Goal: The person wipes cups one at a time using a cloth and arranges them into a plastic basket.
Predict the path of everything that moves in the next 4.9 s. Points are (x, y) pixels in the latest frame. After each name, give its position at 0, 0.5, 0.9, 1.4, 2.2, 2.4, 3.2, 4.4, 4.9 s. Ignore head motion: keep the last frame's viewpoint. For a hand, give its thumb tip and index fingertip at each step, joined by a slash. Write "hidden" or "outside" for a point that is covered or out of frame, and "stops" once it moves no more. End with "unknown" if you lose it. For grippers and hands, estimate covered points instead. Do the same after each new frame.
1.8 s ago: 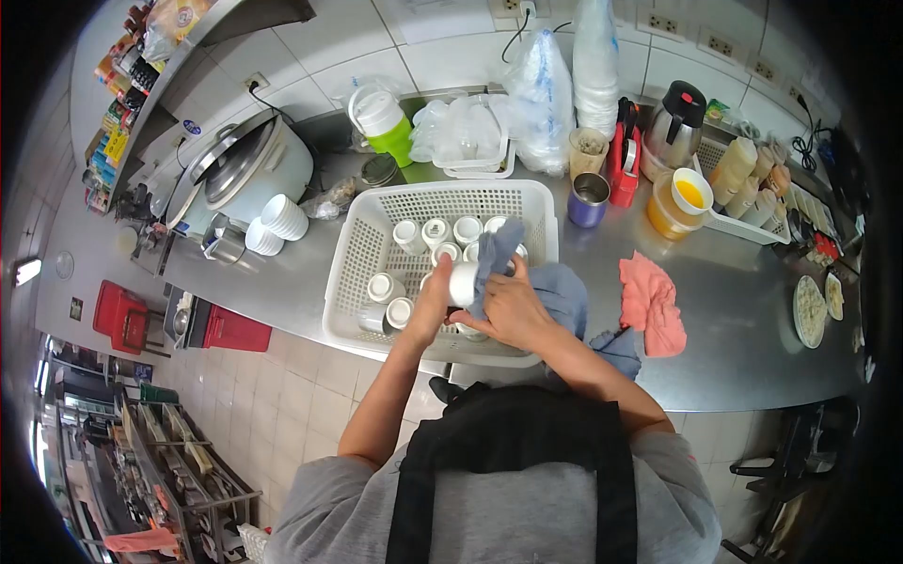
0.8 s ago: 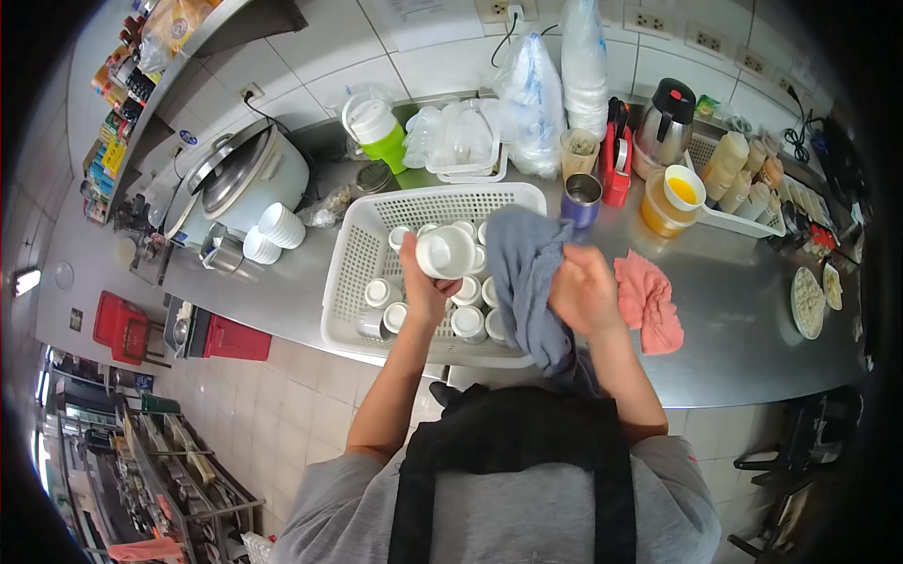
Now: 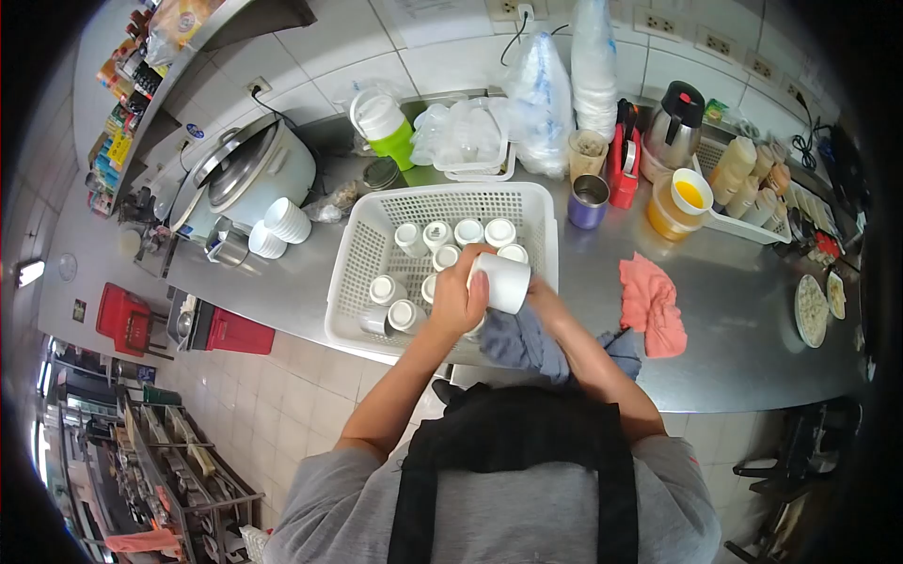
blue-gray cloth: (522, 341) (501, 316) (520, 317) (567, 293) (534, 310) (558, 316) (542, 303) (494, 340) (501, 340)
white ceramic cup: (499, 283) (485, 266) (492, 265) (535, 279) (510, 280) (510, 280) (390, 229) (388, 255) (388, 255)
white ceramic cup: (385, 290) (385, 290) (385, 290) (385, 290) (385, 290) (385, 290) (385, 290) (472, 281) (483, 288)
left hand: (486, 268)/(489, 256) (459, 238)/(479, 272) (494, 267)/(480, 247) (513, 287)/(513, 253) (516, 315)/(491, 263) (520, 313)/(489, 261) (384, 231)/(388, 230) (442, 254)/(463, 270) (465, 262)/(479, 281)
right hand: (503, 297)/(502, 289) (495, 314)/(507, 294) (505, 281)/(501, 273) (565, 249)/(561, 235) (522, 268)/(519, 256) (537, 253)/(526, 252) (549, 268)/(551, 249) (483, 320)/(477, 299) (496, 331)/(497, 315)

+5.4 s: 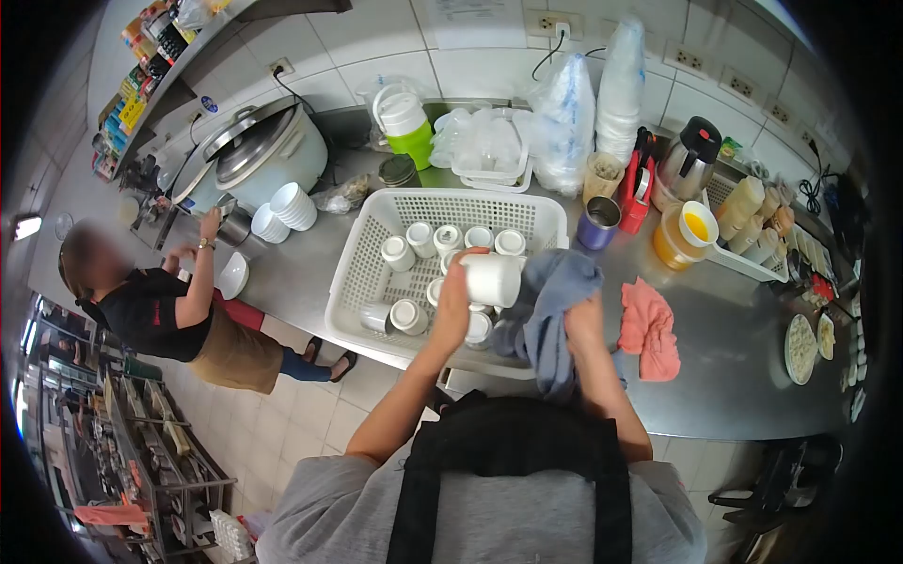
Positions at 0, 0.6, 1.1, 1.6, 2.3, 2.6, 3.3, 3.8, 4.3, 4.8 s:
blue-gray cloth: (547, 307) (533, 345) (537, 309) (524, 319) (537, 317) (535, 313) (511, 330) (511, 310) (514, 352) (508, 351)
white ceramic cup: (491, 279) (513, 303) (513, 285) (470, 268) (426, 270) stops
white ceramic cup: (408, 316) (408, 316) (408, 316) (408, 316) (414, 318) (420, 299) (490, 302) (469, 301) (474, 308) (479, 313)
left hand: (468, 269)/(483, 252) (502, 294)/(487, 241) (517, 314)/(491, 271) (476, 290)/(459, 247) (423, 317)/(408, 280) (412, 296)/(408, 280) (490, 298)/(487, 275) (444, 268)/(478, 282) (447, 283)/(445, 264) (460, 289)/(469, 288)
right hand: (563, 283)/(554, 266) (517, 297)/(512, 280) (521, 284)/(526, 261) (530, 286)/(521, 279) (549, 294)/(545, 280) (531, 311)/(532, 290) (511, 291)/(494, 294) (513, 304)/(512, 271) (498, 315)/(504, 301) (486, 314)/(486, 288)

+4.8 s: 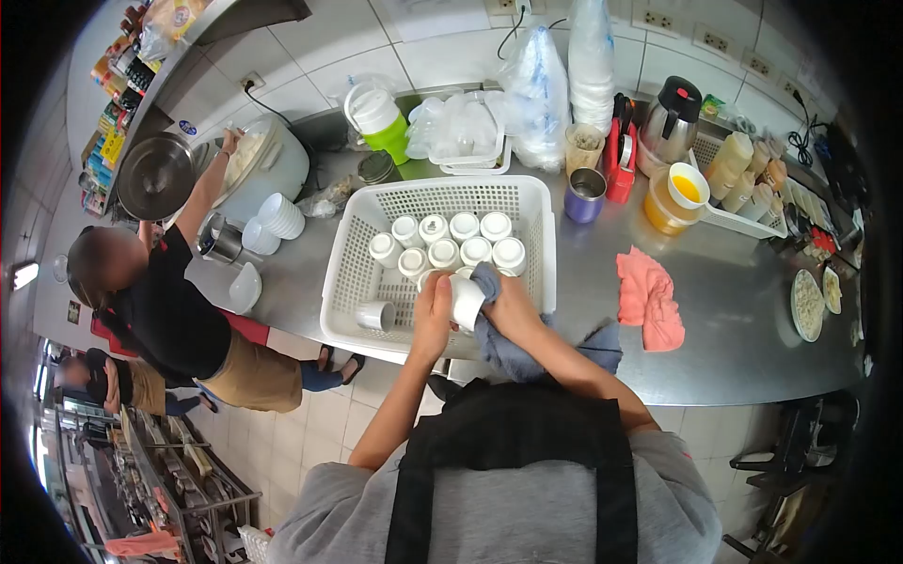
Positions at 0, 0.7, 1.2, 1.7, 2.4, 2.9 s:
blue-gray cloth: (502, 336) (518, 320) (492, 316) (486, 321) (546, 288) (509, 353)
white ceramic cup: (464, 300) (384, 278) (390, 274) stops
pale gray cup: (375, 316) (375, 316) (411, 304) (518, 281) (461, 282) (514, 307)
left hand: (444, 278)/(454, 276) (380, 294)/(366, 264) (405, 325)/(399, 294) (464, 285)/(464, 265) (414, 252)/(456, 271) (481, 299)/(472, 270)
right hand: (476, 300)/(474, 274) (508, 300)/(500, 285) (486, 313)/(479, 289) (472, 312)/(472, 288) (536, 278)/(533, 237) (466, 311)/(451, 306)

